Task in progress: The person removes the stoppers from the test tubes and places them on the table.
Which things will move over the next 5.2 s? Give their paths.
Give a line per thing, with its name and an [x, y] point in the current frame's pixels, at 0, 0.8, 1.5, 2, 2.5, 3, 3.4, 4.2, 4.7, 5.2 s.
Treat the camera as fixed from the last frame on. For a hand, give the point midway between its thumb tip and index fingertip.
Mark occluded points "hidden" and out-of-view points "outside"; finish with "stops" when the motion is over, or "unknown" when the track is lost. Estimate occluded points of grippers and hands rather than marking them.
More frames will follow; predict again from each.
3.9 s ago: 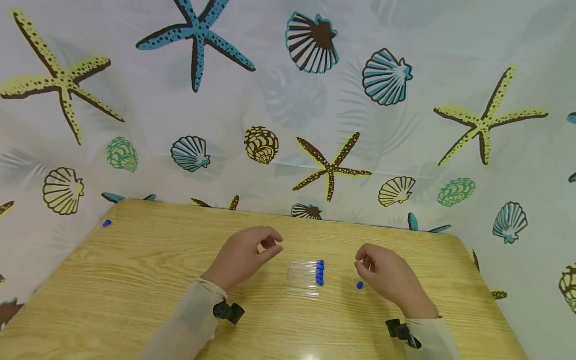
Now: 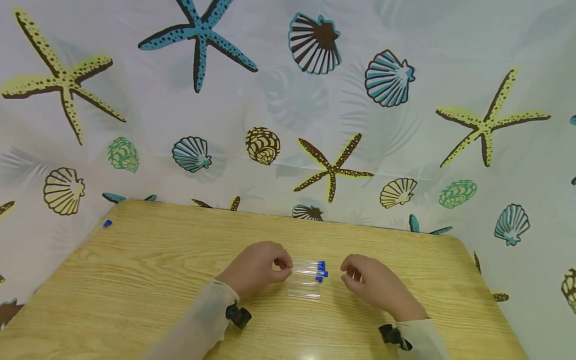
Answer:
clear glass test tube: [308, 272] [319, 255] [318, 260] [319, 258] [319, 259] [320, 258] [320, 259] [319, 259] [318, 256] [313, 253]
blue stopper: [325, 274] [340, 258] [337, 263] [337, 261] [338, 262] [339, 260] [339, 262] [340, 262] [342, 261] [344, 257]
left hand: [276, 261] [287, 247] [285, 251] [286, 250] stops
right hand: [320, 266] [317, 251] [318, 258] [318, 257] [318, 258] [318, 256] [318, 257] [318, 257] [320, 255] [323, 251]

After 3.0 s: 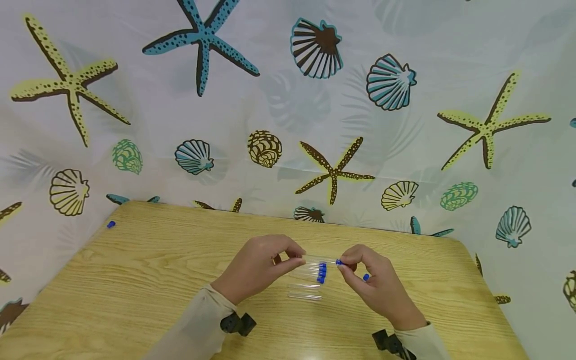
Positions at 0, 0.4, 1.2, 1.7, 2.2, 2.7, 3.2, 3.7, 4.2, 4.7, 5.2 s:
clear glass test tube: [321, 260] [322, 261] [320, 261] [319, 258] [315, 255] [312, 254] [309, 256] [305, 265] [303, 273] [304, 277] [306, 282]
blue stopper: [340, 262] [341, 264] [341, 264] [344, 263] [345, 259] [349, 255] [351, 257] [352, 263] [353, 271] [354, 275] [356, 278]
left hand: [288, 251] [288, 252] [287, 251] [286, 250] [285, 249] [282, 247] [281, 249] [277, 256] [274, 262] [274, 266] [277, 272]
right hand: [319, 258] [320, 259] [320, 259] [322, 257] [324, 253] [325, 246] [327, 249] [329, 257] [330, 264] [331, 267] [333, 269]

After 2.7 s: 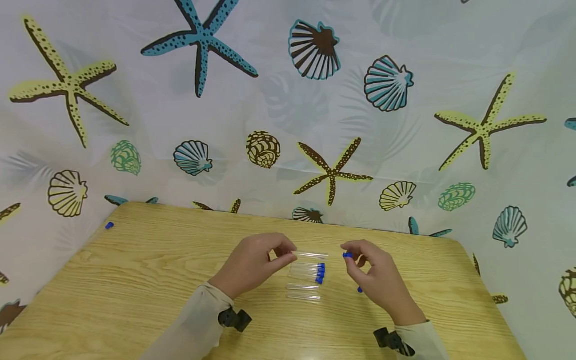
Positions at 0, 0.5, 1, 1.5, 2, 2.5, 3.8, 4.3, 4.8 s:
clear glass test tube: [311, 254] [307, 256] [304, 265] [302, 274] [303, 278] [305, 282] stops
blue stopper: [347, 255] [349, 257] [351, 263] [351, 271] [352, 275] [354, 278] [354, 283] stops
left hand: [281, 248] [279, 249] [275, 257] [272, 263] [273, 266] [276, 272] [276, 270] [268, 242] [268, 251]
right hand: [323, 246] [325, 249] [327, 257] [329, 264] [330, 267] [331, 269] [336, 263] [342, 253] [337, 259]

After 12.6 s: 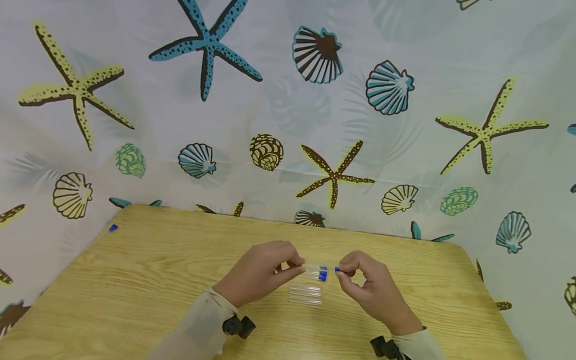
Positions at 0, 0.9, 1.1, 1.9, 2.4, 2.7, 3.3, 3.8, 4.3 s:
clear glass test tube: [319, 267] [317, 262] [316, 260] [316, 260] [312, 264] [307, 266] [304, 270] [300, 274] [301, 281]
blue stopper: [337, 269] [336, 265] [337, 263] [338, 264] [337, 268] [346, 258] [358, 257] [362, 259] [366, 263]
left hand: [287, 260] [285, 253] [285, 251] [287, 251] [284, 252] [282, 252] [275, 260] [270, 261] [272, 267]
right hand: [318, 264] [317, 259] [317, 258] [314, 257] [314, 260] [321, 249] [332, 250] [336, 253] [340, 257]

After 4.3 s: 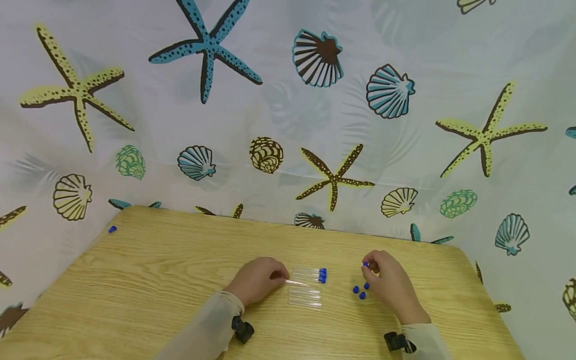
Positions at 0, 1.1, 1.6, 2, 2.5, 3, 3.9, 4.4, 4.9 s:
blue stopper: [366, 264] [367, 285] [366, 288] [365, 287] [366, 287] [366, 287] hidden hidden hidden
clear glass test tube: [306, 274] [306, 274] [306, 274] [306, 274] [306, 274] [306, 274] [308, 274] [306, 271] [304, 260]
blue stopper: [323, 275] [323, 275] [323, 275] [323, 275] [323, 275] [323, 275] [323, 274] [322, 272] [321, 261]
clear test tube with blue stopper: [310, 269] [310, 269] [310, 269] [310, 269] [310, 269] [310, 269] [310, 269] [311, 259] [310, 249]
left hand: [273, 269] [276, 273] [275, 271] [276, 271] [274, 265] [277, 257] [281, 267] [279, 260] [274, 254]
right hand: [340, 258] [344, 277] [344, 277] [344, 277] [347, 274] [340, 258] [333, 266] [333, 266] [328, 258]

